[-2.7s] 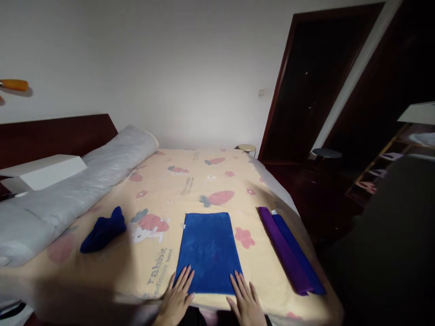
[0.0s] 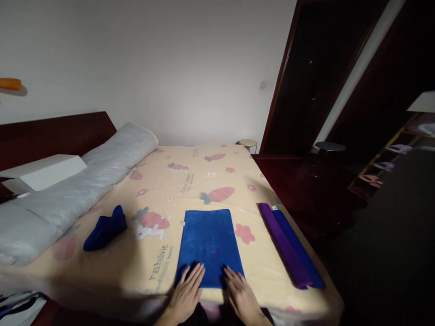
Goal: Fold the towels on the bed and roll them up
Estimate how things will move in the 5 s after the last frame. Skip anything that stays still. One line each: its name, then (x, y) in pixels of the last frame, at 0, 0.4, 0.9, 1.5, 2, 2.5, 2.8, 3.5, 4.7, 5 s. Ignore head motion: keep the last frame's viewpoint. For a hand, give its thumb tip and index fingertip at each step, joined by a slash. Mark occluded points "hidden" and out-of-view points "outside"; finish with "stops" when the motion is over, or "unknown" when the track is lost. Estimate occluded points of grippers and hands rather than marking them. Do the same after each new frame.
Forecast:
left hand: (199, 288)/(205, 272) (189, 294)/(197, 280) (176, 288)/(183, 284) (178, 270)/(177, 273) (174, 274)/(182, 269) (180, 275)/(185, 267) (195, 288)/(199, 270) (179, 281)/(188, 269) (201, 266)/(207, 258) (198, 267)/(201, 265)
right hand: (228, 293)/(220, 277) (231, 300)/(227, 283) (240, 286)/(236, 281) (238, 267)/(236, 268) (241, 271)/(241, 265) (200, 290)/(198, 271) (213, 289)/(210, 271) (239, 277)/(232, 269) (216, 267)/(212, 259) (221, 269)/(219, 267)

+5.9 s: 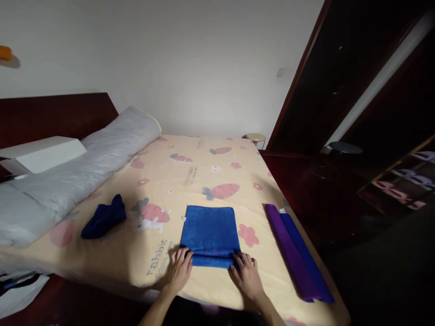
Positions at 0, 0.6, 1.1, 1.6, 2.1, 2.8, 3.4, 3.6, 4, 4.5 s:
left hand: (192, 260)/(197, 254) (187, 258)/(190, 250) (189, 260)/(192, 245) (189, 256)/(192, 241) (198, 252)/(201, 238) (188, 273)/(197, 261) (178, 261)/(190, 258) (176, 266)/(186, 264) (179, 259)/(185, 255) (192, 258)/(193, 243)
right hand: (230, 265)/(229, 255) (223, 265)/(219, 254) (222, 263)/(219, 251) (227, 259)/(226, 247) (228, 251)/(227, 239) (238, 274)/(229, 260) (237, 266)/(230, 263) (239, 272)/(234, 270) (241, 261)/(237, 252) (230, 255)/(233, 243)

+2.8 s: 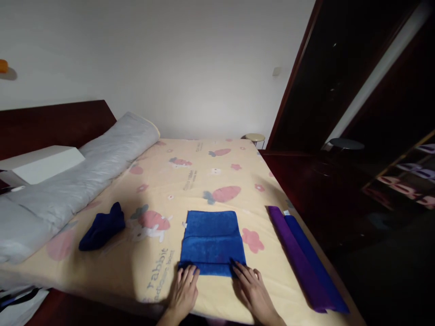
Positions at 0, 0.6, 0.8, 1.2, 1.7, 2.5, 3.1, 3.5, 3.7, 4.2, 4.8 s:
blue towel with white tag: (213, 243) (212, 242) (213, 246) (213, 246) (213, 245) (213, 245) (213, 245) (213, 246) (213, 244) (213, 246) (213, 256)
left hand: (191, 283)/(199, 269) (179, 271)/(192, 266) (177, 277)/(188, 274) (180, 268)/(187, 264) (193, 266)/(195, 251) (204, 258)/(209, 244) (205, 258)/(210, 244) (203, 254)/(207, 240) (197, 249)/(200, 236) (196, 283)/(210, 269) (177, 277)/(186, 271)
right hand: (243, 283)/(232, 267) (242, 274)/(234, 271) (243, 281)/(238, 279) (246, 268)/(241, 259) (234, 261)/(236, 249) (221, 255)/(219, 243) (219, 258)/(216, 246) (220, 252)/(219, 241) (226, 248)/(225, 239) (236, 280)/(227, 264) (250, 281)/(242, 276)

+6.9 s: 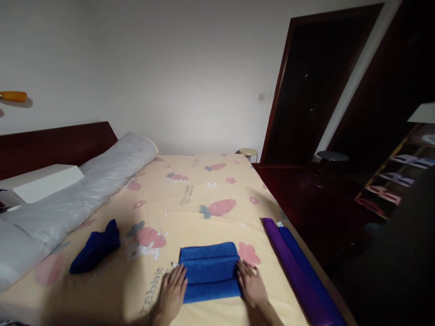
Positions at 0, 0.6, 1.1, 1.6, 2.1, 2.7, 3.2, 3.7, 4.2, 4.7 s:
blue towel with white tag: (210, 272) (210, 272) (210, 271) (210, 272) (210, 269) (209, 260) stops
left hand: (187, 281)/(190, 268) (185, 277)/(188, 263) (177, 276)/(180, 260) (171, 269)/(174, 255) (185, 301)/(200, 285) (198, 276)/(202, 262) (193, 268)/(199, 259) (193, 261)/(196, 251) (170, 257)/(173, 250) (203, 278)/(208, 261)
right hand: (236, 274)/(232, 264) (234, 270)/(232, 259) (241, 269)/(239, 258) (244, 266)/(240, 254) (239, 295)/(228, 280) (217, 276)/(211, 262) (219, 265)/(215, 256) (222, 257)/(221, 249) (233, 256)/(234, 247) (217, 277)/(212, 260)

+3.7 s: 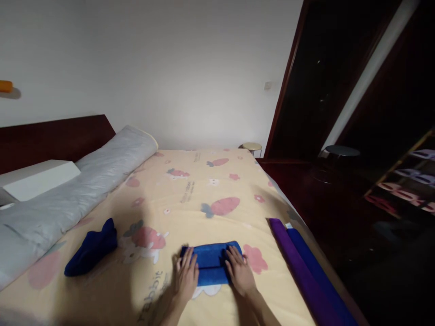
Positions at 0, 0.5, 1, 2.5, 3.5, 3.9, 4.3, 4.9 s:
blue towel with white tag: (211, 264) (210, 264) (212, 262) (209, 276) (203, 275) (205, 264) (226, 295) (253, 285)
left hand: (195, 266)/(198, 255) (170, 261)/(172, 252) (205, 285)/(211, 267) (176, 294)/(185, 272) (177, 287)/(185, 268) (189, 283)/(192, 269) (224, 310)/(225, 294) (222, 325)/(226, 308)
right hand: (225, 263)/(224, 253) (237, 261)/(238, 250) (220, 284)/(215, 266) (241, 294)/(231, 271) (238, 287)/(225, 265) (224, 266)/(220, 254) (226, 285)/(223, 267) (258, 265)/(253, 254)

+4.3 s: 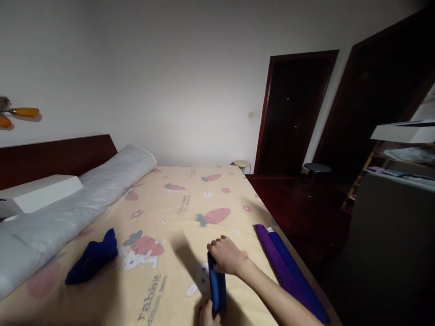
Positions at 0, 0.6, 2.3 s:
blue towel with white tag: (217, 285) (235, 264) (284, 254)
left hand: (217, 308)/(218, 295) (214, 319)/(218, 303) (198, 318)/(202, 299)
right hand: (215, 264)/(213, 252) (239, 249)/(235, 242) (306, 287)/(300, 278)

